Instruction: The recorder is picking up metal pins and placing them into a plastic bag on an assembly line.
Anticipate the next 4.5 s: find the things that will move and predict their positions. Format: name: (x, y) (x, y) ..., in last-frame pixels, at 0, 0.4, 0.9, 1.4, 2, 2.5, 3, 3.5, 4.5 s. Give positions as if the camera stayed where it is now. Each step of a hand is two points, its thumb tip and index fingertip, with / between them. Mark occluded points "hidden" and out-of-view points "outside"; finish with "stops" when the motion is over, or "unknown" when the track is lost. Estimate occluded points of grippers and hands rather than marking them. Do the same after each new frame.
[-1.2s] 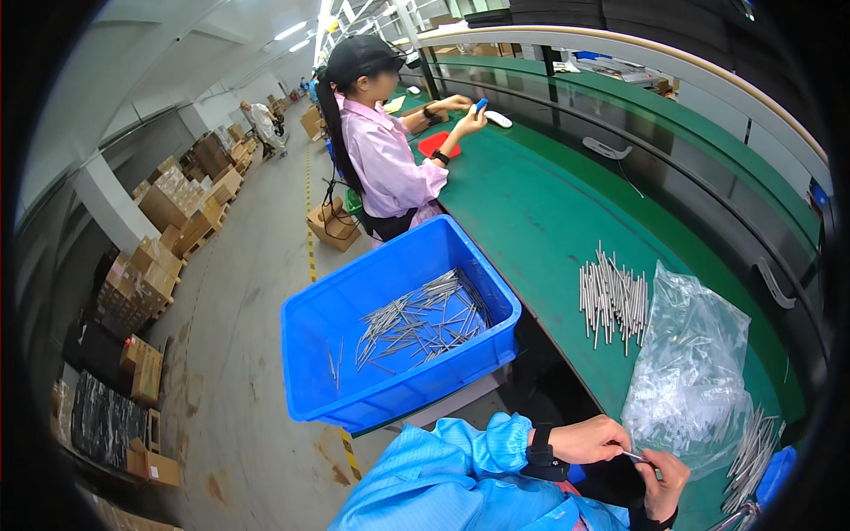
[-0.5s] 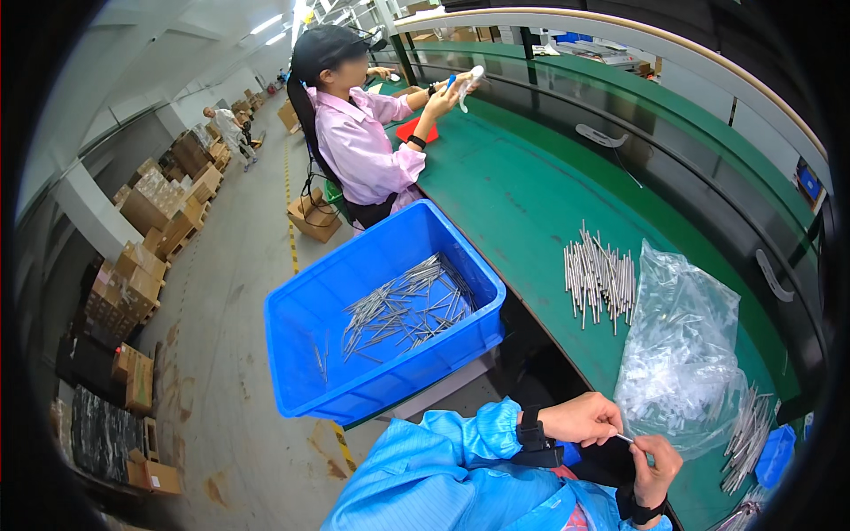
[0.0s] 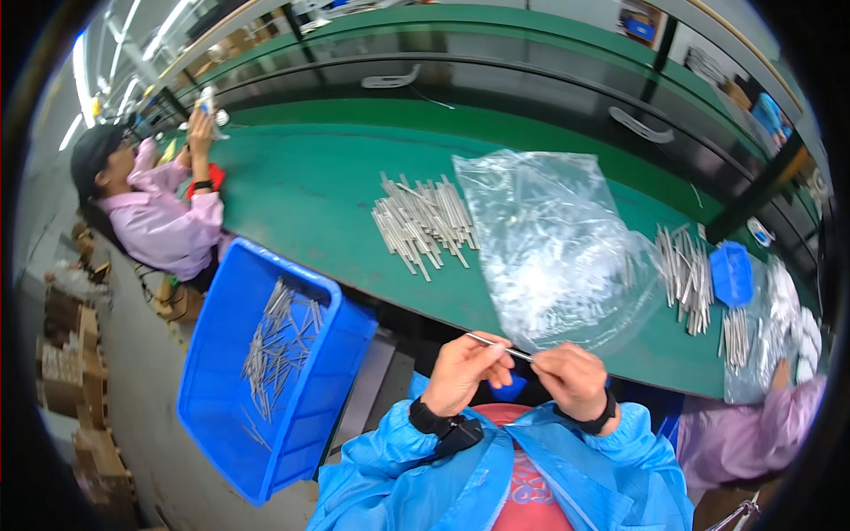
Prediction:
thin metal pin: (502, 348) (489, 337) (510, 337) (555, 361) (553, 360) (554, 364) (554, 366) (550, 370) hidden
small clear plastic sleeve: hidden hidden (563, 325) (565, 357) (563, 358) hidden hidden hidden hidden
left hand: (496, 346)/(508, 342) (477, 329)/(489, 332) (503, 337)/(518, 341) (540, 369)/(548, 355) (536, 368)/(543, 356) (536, 370)/(544, 358) (537, 373)/(544, 361) (540, 375)/(544, 365) (456, 305)/(456, 286)
right hand: (538, 368)/(542, 362) (574, 326)/(567, 320) (572, 335)/(574, 328) (576, 358)/(575, 348) (574, 363)/(574, 352) (564, 369)/(564, 357) (561, 374)/(562, 359) (560, 376)/(562, 364) (707, 353)/(709, 347)

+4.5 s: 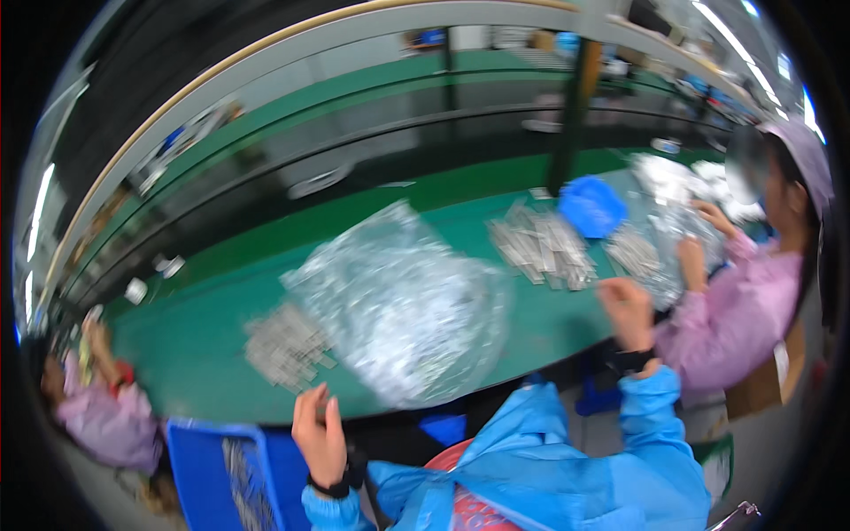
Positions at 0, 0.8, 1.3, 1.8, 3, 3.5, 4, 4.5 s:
thin metal pin: hidden hidden (257, 364) (268, 371) (441, 395) (441, 396) (441, 399) (446, 403)
small clear plastic sleeve: hidden hidden hidden hidden (451, 370) (456, 383) (454, 388) (456, 396)
left hand: (333, 405)/(325, 390) (271, 371)/(264, 376) (271, 378)/(263, 378) (280, 385)/(269, 385) (430, 409)/(434, 403) (429, 413)/(432, 405) stops
right hand: (603, 292)/(602, 285) (534, 312)/(530, 304) (435, 379)/(423, 379) (456, 367)/(440, 366) (468, 373)/(463, 363) (468, 380)/(462, 372) (468, 383)/(462, 376) (463, 401)/(456, 391)

